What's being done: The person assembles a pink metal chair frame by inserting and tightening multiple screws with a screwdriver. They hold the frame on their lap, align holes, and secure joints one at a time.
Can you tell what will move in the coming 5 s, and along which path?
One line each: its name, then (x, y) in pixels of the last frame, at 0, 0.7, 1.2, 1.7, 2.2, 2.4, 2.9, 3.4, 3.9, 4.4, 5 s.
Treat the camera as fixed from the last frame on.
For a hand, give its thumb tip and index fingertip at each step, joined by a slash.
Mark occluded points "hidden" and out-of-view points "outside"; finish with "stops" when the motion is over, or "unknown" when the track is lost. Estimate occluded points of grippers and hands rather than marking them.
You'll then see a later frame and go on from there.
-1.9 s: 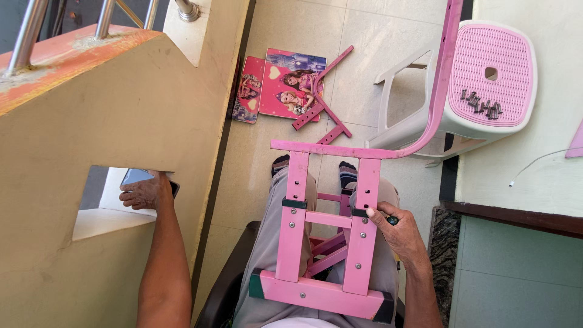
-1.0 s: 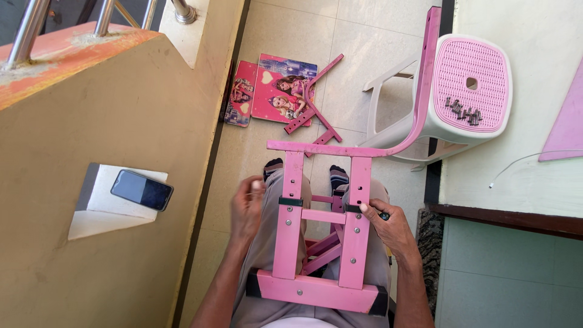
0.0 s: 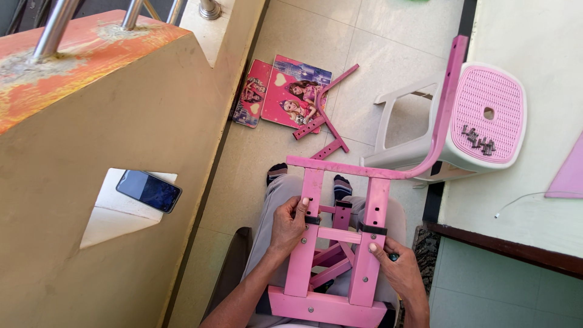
pink metal chair frame: (339, 234) (340, 233) (339, 225) (330, 227) (333, 229) (342, 230) (341, 228) (337, 221) stops
green and yellow screwdriver: (393, 257) (390, 251) (389, 243) (379, 248) (444, 292) (441, 296) (427, 283) (417, 275) (413, 266) (408, 266) (407, 264)
left hand: (308, 198)/(315, 205) (310, 198)/(317, 206) (308, 192)/(313, 201) (304, 195)/(297, 209) (300, 200)/(289, 198) (308, 208)/(303, 204) outside/(365, 295) (317, 303)/(333, 285) (323, 302)/(338, 280) stops
right hand: (368, 244)/(372, 241) (370, 245)/(370, 239) (370, 233)/(370, 233) (363, 239)/(365, 241) (474, 285)/(444, 285) (481, 307)/(445, 300) (476, 294)/(441, 293) (471, 285)/(434, 285) (462, 269)/(427, 271) (448, 269)/(419, 269) (452, 269)/(420, 267)

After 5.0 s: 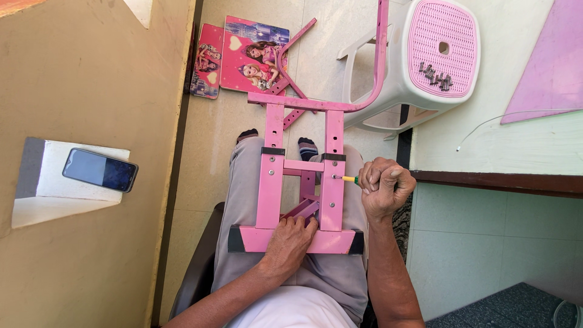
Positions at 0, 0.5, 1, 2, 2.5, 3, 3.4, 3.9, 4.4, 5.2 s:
green and yellow screwdriver: (359, 180) (352, 180) (363, 173) (355, 170) (356, 173) (352, 168) (356, 176) (353, 168) (360, 175) (358, 172)
left hand: (298, 242)/(308, 219) (298, 247)/(310, 220) (341, 181)/(345, 164) (348, 181)/(348, 168) (350, 181)/(349, 166) (348, 184)/(350, 166) (347, 182)/(350, 174) (352, 184)/(350, 166) (348, 182)/(355, 172) (307, 175)/(313, 174)
right hand: (396, 173)/(372, 182) (366, 176)/(349, 183) (362, 162)/(353, 177) (371, 158)/(360, 180) (379, 157)/(360, 176) (373, 169)/(372, 189) (372, 160)/(355, 175) (372, 165)/(368, 184) (377, 157)/(359, 175) (355, 166)/(357, 158)

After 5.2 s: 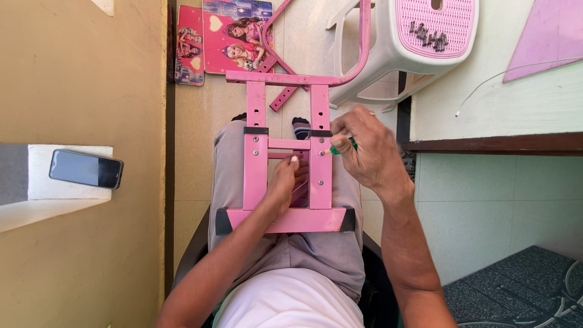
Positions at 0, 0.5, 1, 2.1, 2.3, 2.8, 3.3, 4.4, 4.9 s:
green and yellow screwdriver: (337, 149) (341, 151) (341, 152) (327, 147) (319, 150) (335, 148) (328, 149) (337, 143) (337, 147)
silver screw: (322, 153) (314, 152) (316, 154) (309, 153) (306, 154) (309, 154) stops
left hand: (296, 158)/(303, 156) (305, 152)/(316, 154) stops
right hand: (331, 142)/(338, 134) (321, 147)/(350, 143) (333, 148)/(350, 145) (338, 149)/(338, 143) (336, 161)/(330, 147) (337, 149)/(359, 150) (345, 154)/(334, 146) (344, 148)/(345, 136) (338, 141)/(363, 142)

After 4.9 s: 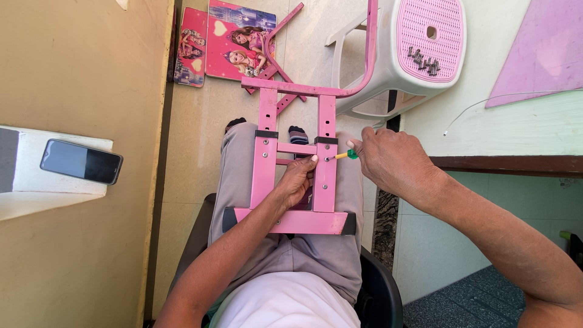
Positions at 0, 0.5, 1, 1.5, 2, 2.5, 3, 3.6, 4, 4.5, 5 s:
right hand: (354, 148)/(376, 151) (354, 157)/(360, 147) (351, 148)/(373, 155) (354, 161)/(352, 144) (355, 153)/(373, 153) (364, 155)/(355, 150) (346, 155)/(361, 156) (365, 162)/(355, 149) (371, 165)/(353, 151) (352, 161)/(365, 154) (363, 165)/(352, 152)

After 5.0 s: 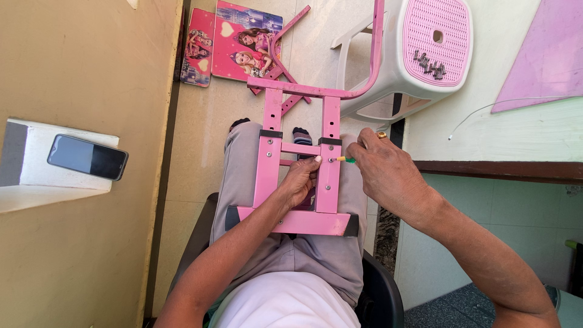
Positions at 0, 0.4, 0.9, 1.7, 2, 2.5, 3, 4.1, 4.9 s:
green and yellow screwdriver: (350, 159) (356, 159) (351, 158) (351, 157) (353, 160) (351, 154) (352, 155) (398, 184) (337, 168)
right hand: (366, 166)/(355, 154) (360, 160)/(378, 160) (360, 168)/(358, 156) (358, 163)/(354, 155) (344, 177)/(348, 160) (358, 165)/(347, 144) (372, 162)/(367, 153) (383, 144)/(375, 140) (330, 166)/(332, 158)

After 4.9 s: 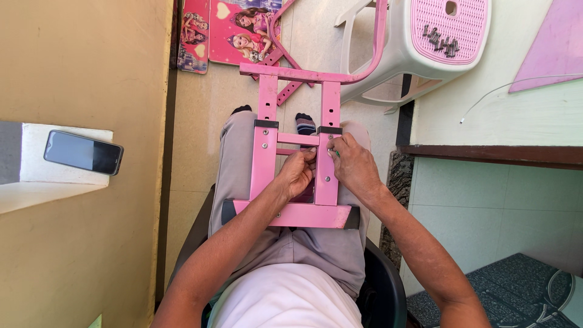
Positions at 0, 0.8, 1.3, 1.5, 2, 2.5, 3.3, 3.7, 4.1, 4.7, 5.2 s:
green and yellow screwdriver: (338, 157) (341, 158) (343, 158) (341, 159) (343, 159) (342, 161) (343, 159) (342, 160) (341, 160) (338, 161) (357, 159)

